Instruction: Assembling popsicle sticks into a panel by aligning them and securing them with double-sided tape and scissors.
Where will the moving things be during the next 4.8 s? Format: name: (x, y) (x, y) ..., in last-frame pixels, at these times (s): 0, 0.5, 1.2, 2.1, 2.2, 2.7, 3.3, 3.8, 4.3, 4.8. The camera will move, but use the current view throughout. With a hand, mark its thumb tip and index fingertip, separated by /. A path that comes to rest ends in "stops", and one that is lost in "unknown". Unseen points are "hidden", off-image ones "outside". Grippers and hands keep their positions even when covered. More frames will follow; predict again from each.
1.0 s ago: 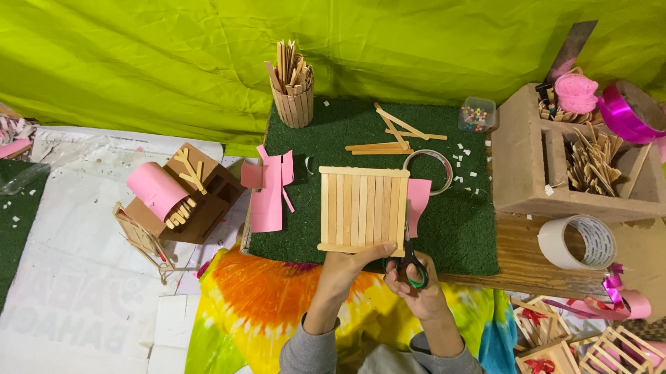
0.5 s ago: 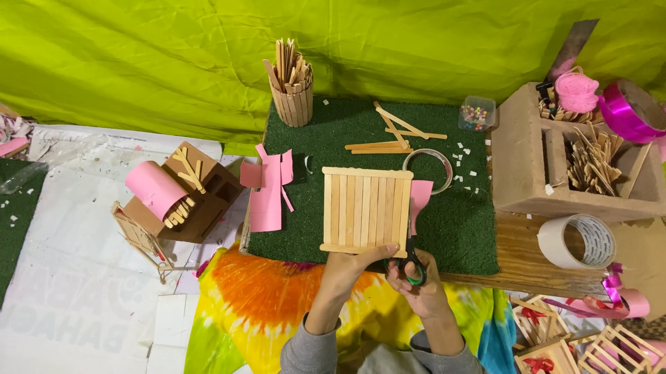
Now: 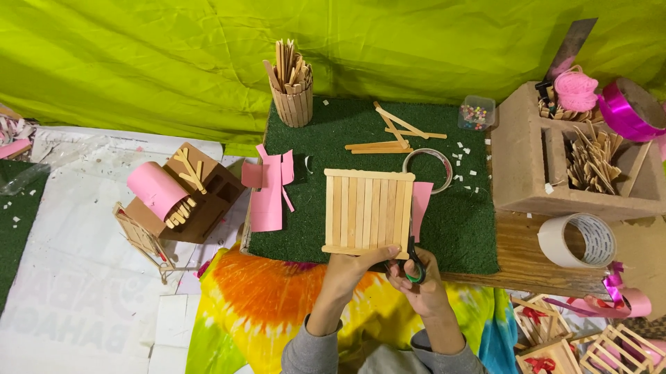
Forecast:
popsicle stick panel: (368, 214) (369, 215) (370, 219) (372, 218) (371, 218) (351, 209) (336, 190) (335, 193) (366, 192) (373, 196)
green and black scissors: (411, 252) (413, 250) (416, 246) (417, 239) (417, 238) (425, 235) (459, 213) (469, 216) stops
pink paper strip: (421, 206) (423, 208) (425, 210) (421, 196) (420, 195) (396, 186) (396, 186) (396, 186) (433, 155) (413, 166)
left hand: (391, 254)/(384, 233) (390, 255)/(384, 235) (392, 258)/(388, 242) (392, 258)/(384, 234) (392, 257)/(383, 233) (384, 244)/(358, 219) (370, 218)/(334, 195) (364, 218)/(330, 194) (397, 232)/(369, 199) (399, 232)/(361, 174)
right hand: (408, 263)/(397, 260) (409, 262)/(400, 257) (416, 259)/(405, 255) (415, 256)/(408, 254) (414, 254)/(406, 253) (416, 248)/(413, 251) (472, 229)/(479, 220) (396, 192)/(392, 171) (438, 160)/(453, 150) (415, 170)/(414, 162)

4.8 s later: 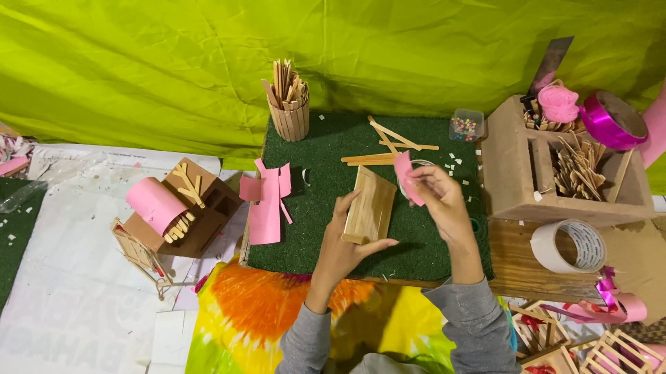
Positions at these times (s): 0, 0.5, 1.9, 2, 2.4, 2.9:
popsicle stick panel: (369, 207) (362, 224) (379, 212) stops
pink paper strip: (408, 178) (317, 182) (286, 199) stops
thin double-sided tape roll: (420, 180) (420, 180) (434, 177) stops
left hand: (396, 242)/(358, 186) (392, 250)/(352, 197) (357, 218)/(345, 197) (359, 221)/(343, 200) (366, 227)/(343, 208) (361, 172)/(363, 162)
right hand: (410, 181)/(409, 173) (325, 184)/(325, 174) (418, 196)/(418, 182) (419, 198)/(417, 184) (424, 189)/(422, 178) (412, 176)/(424, 179)

